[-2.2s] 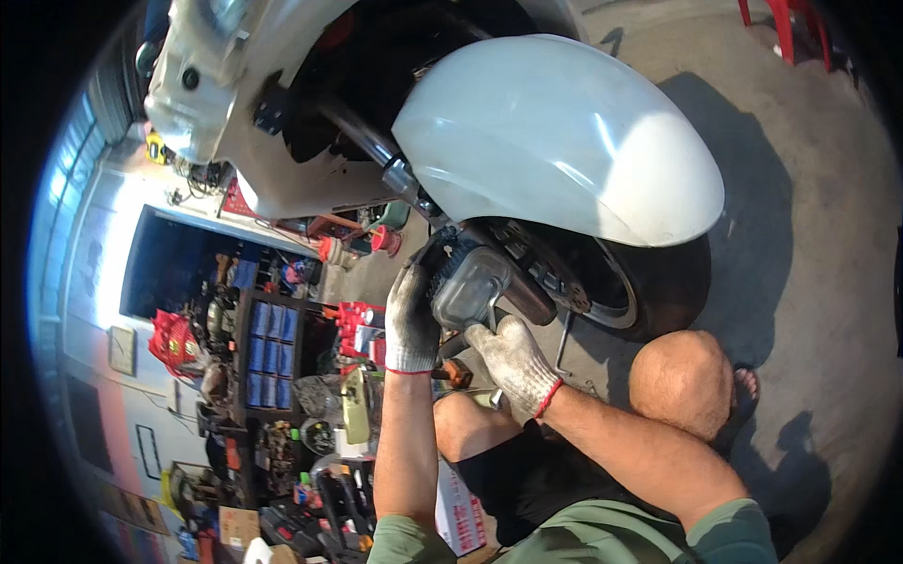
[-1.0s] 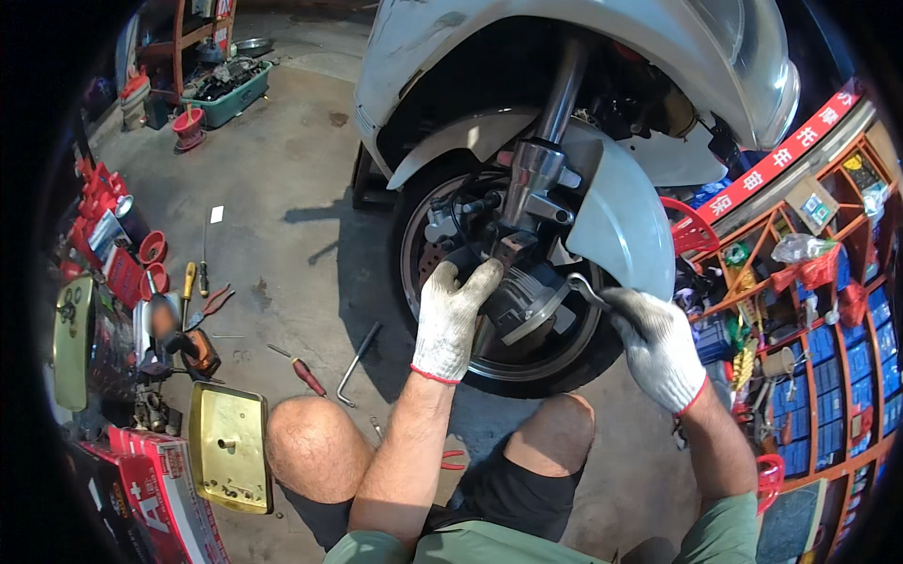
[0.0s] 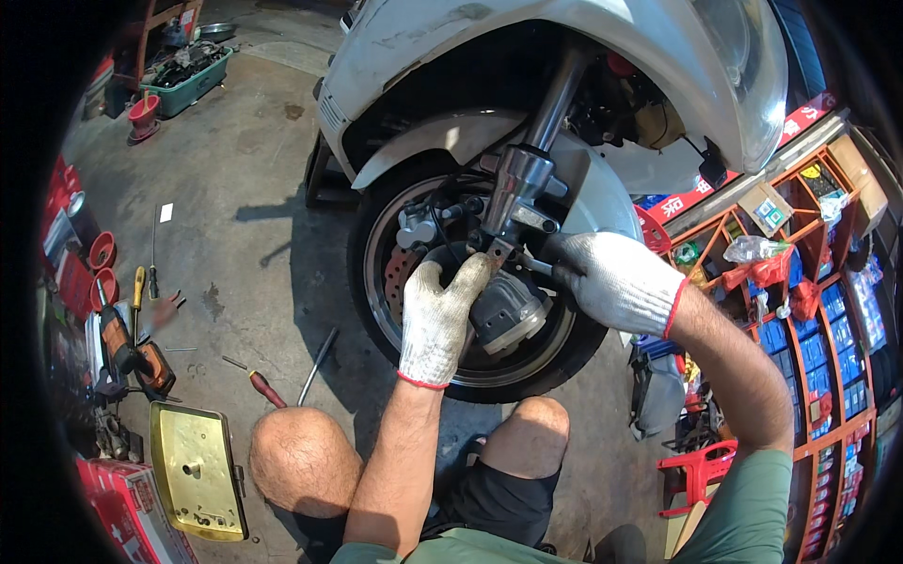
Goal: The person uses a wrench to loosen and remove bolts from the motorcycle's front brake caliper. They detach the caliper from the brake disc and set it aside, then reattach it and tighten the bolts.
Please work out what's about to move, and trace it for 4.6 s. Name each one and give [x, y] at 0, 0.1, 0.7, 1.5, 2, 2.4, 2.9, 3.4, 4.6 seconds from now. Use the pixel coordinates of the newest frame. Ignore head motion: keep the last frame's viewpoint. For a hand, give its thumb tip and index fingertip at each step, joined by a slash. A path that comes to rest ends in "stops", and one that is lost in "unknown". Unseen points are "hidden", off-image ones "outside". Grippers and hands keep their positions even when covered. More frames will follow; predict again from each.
silver ring wrench: [545, 268] [544, 273] [542, 286] [545, 293] [559, 267] [554, 276] [548, 294] [556, 274] [553, 277]
left hand: [483, 258]/[484, 264] [485, 259]/[485, 264] [483, 258]/[485, 262] [483, 261]/[484, 260] [481, 259]/[482, 261] [482, 258]/[481, 257] [481, 256]/[479, 252] [478, 255]/[475, 247] [476, 253]/[469, 242]
right hand: [565, 268]/[558, 264] [563, 273]/[557, 266] [555, 290]/[553, 279] [570, 309]/[569, 293] [584, 273]/[582, 261] [580, 287]/[576, 275] [574, 313]/[568, 297] [581, 279]/[576, 271] [582, 279]/[577, 279]

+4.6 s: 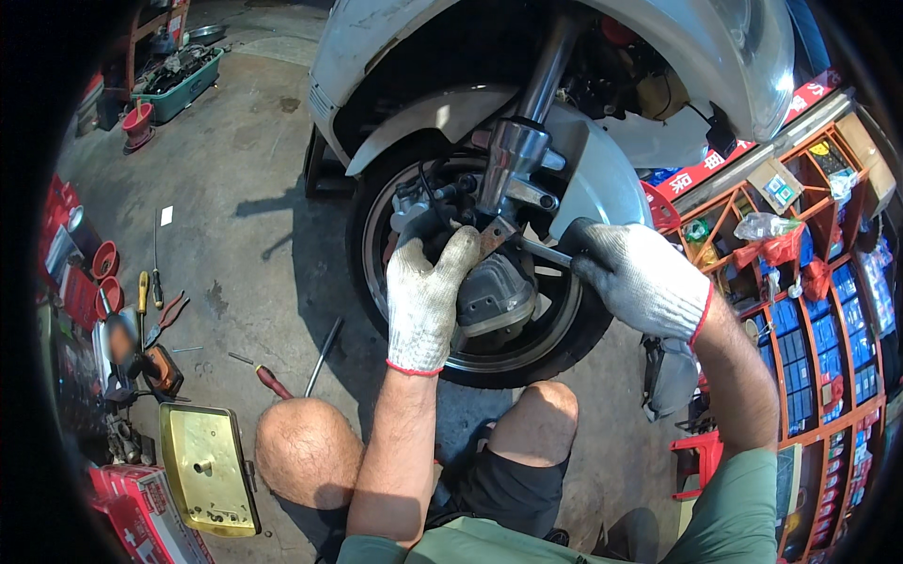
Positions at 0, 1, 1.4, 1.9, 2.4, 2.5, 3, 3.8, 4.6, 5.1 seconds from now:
silver ring wrench: [556, 257] [553, 268] [555, 257] [539, 287] [558, 255] [557, 255] [538, 282] [549, 269] [558, 254] [543, 281]
right hand: [586, 258]/[581, 258] [580, 277]/[573, 268] [584, 259]/[575, 255] [560, 302]/[559, 289] [587, 253]/[582, 253] [584, 255]/[582, 253] [556, 297]/[554, 290] [571, 279]/[571, 277] [586, 255]/[578, 259] [568, 300]/[564, 288]

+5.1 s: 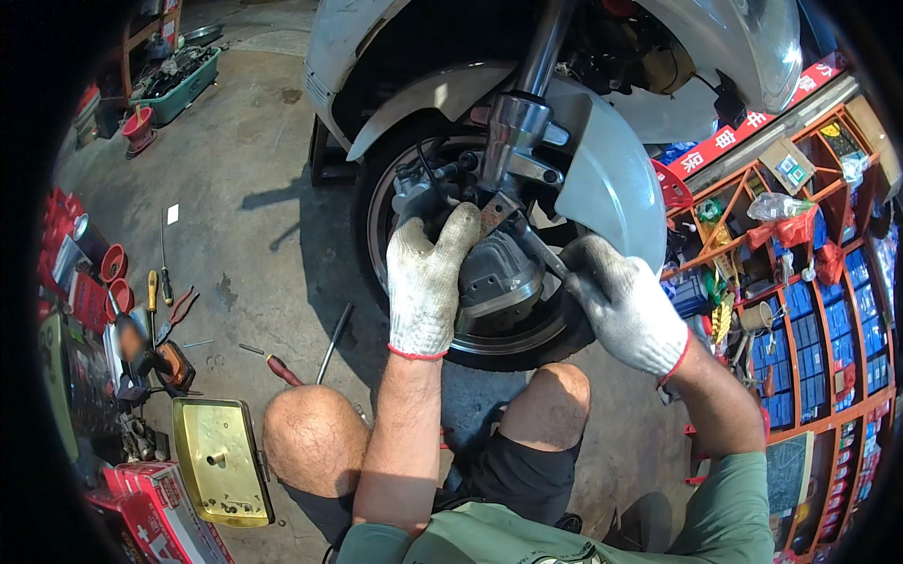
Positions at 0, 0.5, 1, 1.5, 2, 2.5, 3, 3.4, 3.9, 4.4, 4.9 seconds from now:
silver ring wrench: [550, 259] [558, 237] [560, 251] [556, 249] [565, 241] [562, 239] [560, 252] [557, 240] [564, 243] [560, 235] [550, 254]
left hand: [471, 213]/[467, 208] [470, 213]/[469, 212] [469, 212]/[467, 209] [473, 211]/[471, 213] [472, 213]/[469, 207] [472, 212]/[473, 215] [472, 214]/[469, 207] [470, 215]/[466, 209] [471, 214]/[469, 210] [474, 215]/[469, 215] [463, 222]/[462, 231]
right hand: [577, 279]/[572, 267] [588, 245]/[583, 243] [589, 264]/[584, 255] [582, 261]/[579, 254] [596, 247]/[588, 242] [591, 248]/[588, 241] [589, 265]/[583, 254] [584, 250]/[581, 244] [598, 248]/[589, 243] [595, 237]/[591, 235] [568, 270]/[565, 250]

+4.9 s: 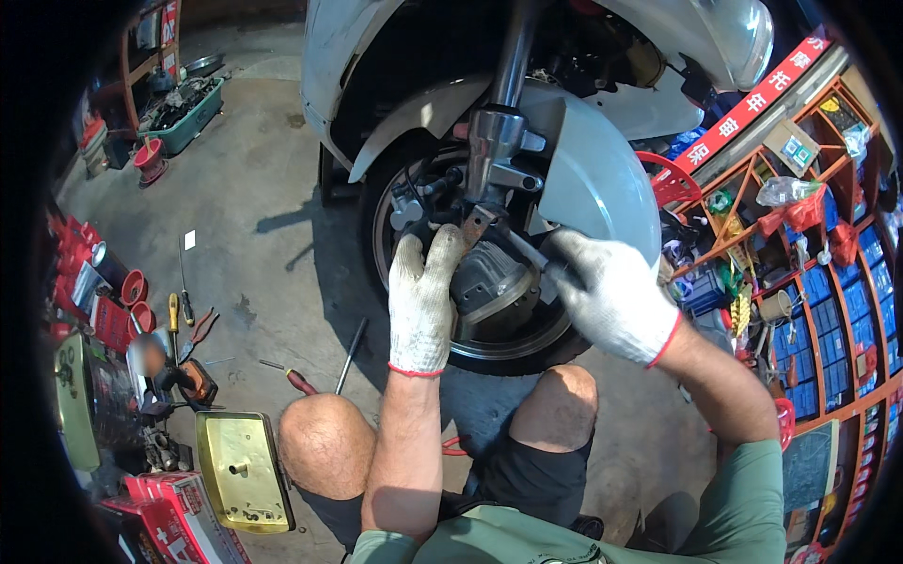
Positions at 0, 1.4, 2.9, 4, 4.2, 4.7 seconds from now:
silver ring wrench: [532, 255] [495, 396] [533, 234] [532, 252] [537, 239] [526, 260]
grey auxiliary lamp with rusty bracket: [491, 282] [423, 279] [485, 284] stops
left hand: [445, 232]/[447, 241] [427, 333]/[396, 253] [476, 342]/[452, 216] [472, 341]/[451, 215] [478, 340]/[459, 216] [479, 340]/[459, 218]
right hand: [550, 270]/[548, 250] [516, 420]/[508, 403] [563, 241]/[561, 236] [559, 271]/[551, 251] [568, 248]/[566, 240] [540, 276]/[554, 269]

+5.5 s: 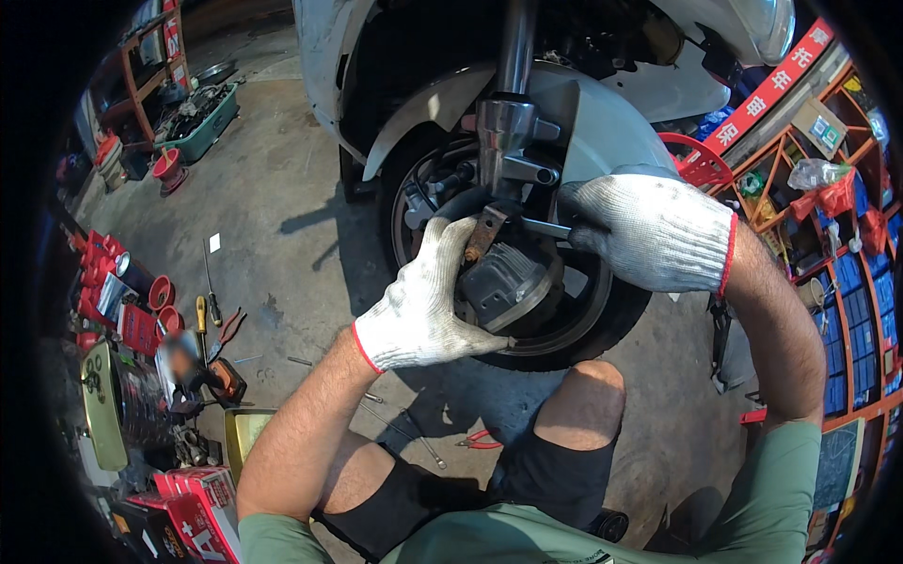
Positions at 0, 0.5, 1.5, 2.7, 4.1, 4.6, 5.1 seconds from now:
silver ring wrench: [555, 231] [551, 256] [556, 252] [551, 236] [553, 256] [559, 255] [555, 229]
right hand: [587, 236]/[587, 228] [570, 274]/[580, 264] [574, 262]/[580, 252] [581, 249]/[584, 239] [576, 274]/[579, 257] [589, 269]/[589, 254] [585, 232]/[588, 226]

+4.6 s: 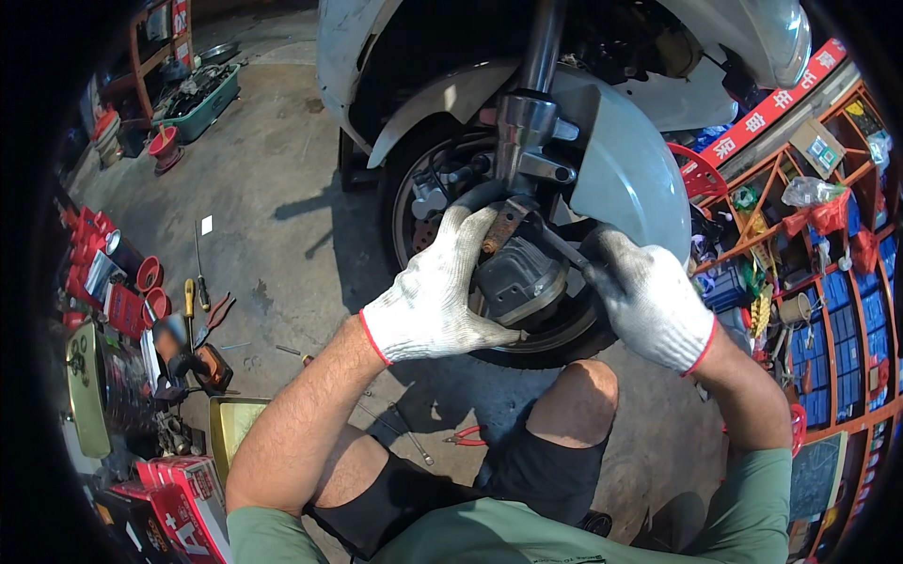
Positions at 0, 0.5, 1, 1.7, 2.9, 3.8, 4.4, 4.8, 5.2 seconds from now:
silver ring wrench: [567, 251] [566, 226] [562, 249] [570, 234] [573, 238] [557, 252] [569, 226] [559, 256] [581, 335]
grey auxiliary lamp with rusty bracket: [521, 281] [513, 278] [522, 280] [520, 279] [520, 279] [513, 275] [514, 275] [517, 276] [492, 269]
left hand: [510, 333]/[494, 198] [508, 334]/[491, 202] [514, 333]/[491, 198] [436, 208]/[431, 175] [433, 199]/[428, 183] [513, 276]/[475, 214] [504, 281]/[472, 218] [503, 281]/[473, 218] [462, 288]/[431, 225]
right hand: [596, 266]/[596, 251] [595, 229]/[597, 225] [589, 272]/[588, 254] [603, 245]/[603, 236] [603, 253]/[602, 238] [575, 275]/[582, 245] [602, 229]/[595, 224] [582, 281]/[581, 254] [599, 368]/[589, 347]

